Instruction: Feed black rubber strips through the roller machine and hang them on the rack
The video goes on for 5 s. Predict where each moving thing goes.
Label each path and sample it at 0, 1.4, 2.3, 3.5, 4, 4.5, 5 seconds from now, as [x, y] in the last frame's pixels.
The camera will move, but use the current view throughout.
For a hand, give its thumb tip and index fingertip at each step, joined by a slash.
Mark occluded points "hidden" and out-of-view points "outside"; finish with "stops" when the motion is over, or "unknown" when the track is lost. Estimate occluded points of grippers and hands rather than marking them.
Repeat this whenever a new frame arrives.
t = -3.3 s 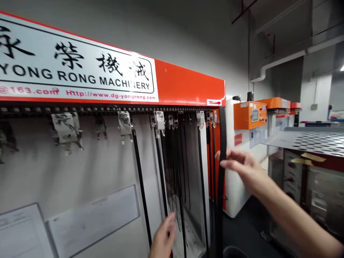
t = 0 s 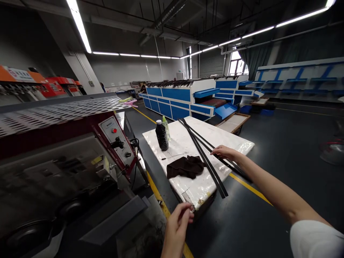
black rubber strip: [216, 153] outside hidden outside outside [17, 169] outside
left hand: [190, 208]/[193, 206] outside unknown
right hand: [210, 154]/[212, 156] outside unknown

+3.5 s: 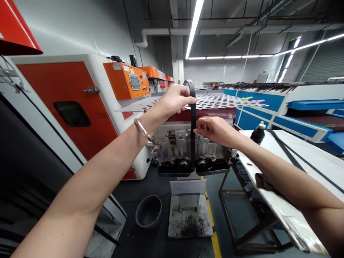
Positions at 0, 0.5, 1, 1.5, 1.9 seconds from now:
black rubber strip: [193, 111] [193, 122] [193, 121] [194, 141] [191, 148]
left hand: [198, 100]/[192, 102] [188, 131]/[184, 132] [179, 224]/[180, 228] [188, 223]/[193, 230] [195, 233]/[196, 237]
right hand: [195, 132]/[200, 131] [203, 188]/[208, 194] [195, 182]/[194, 179] [197, 208]/[197, 214] [195, 221]/[196, 225]

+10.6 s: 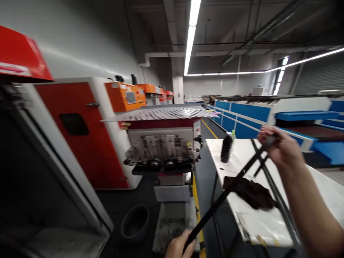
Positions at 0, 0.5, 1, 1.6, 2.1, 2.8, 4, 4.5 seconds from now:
black rubber strip: [239, 177] [188, 157] [139, 138] [106, 146] [133, 97] [129, 106] [138, 129] [165, 136]

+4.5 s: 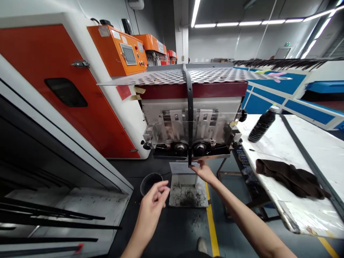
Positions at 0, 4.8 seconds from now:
black rubber strip: [190, 108] [169, 209]
right hand: [191, 166]/[192, 161] [171, 235]/[176, 232]

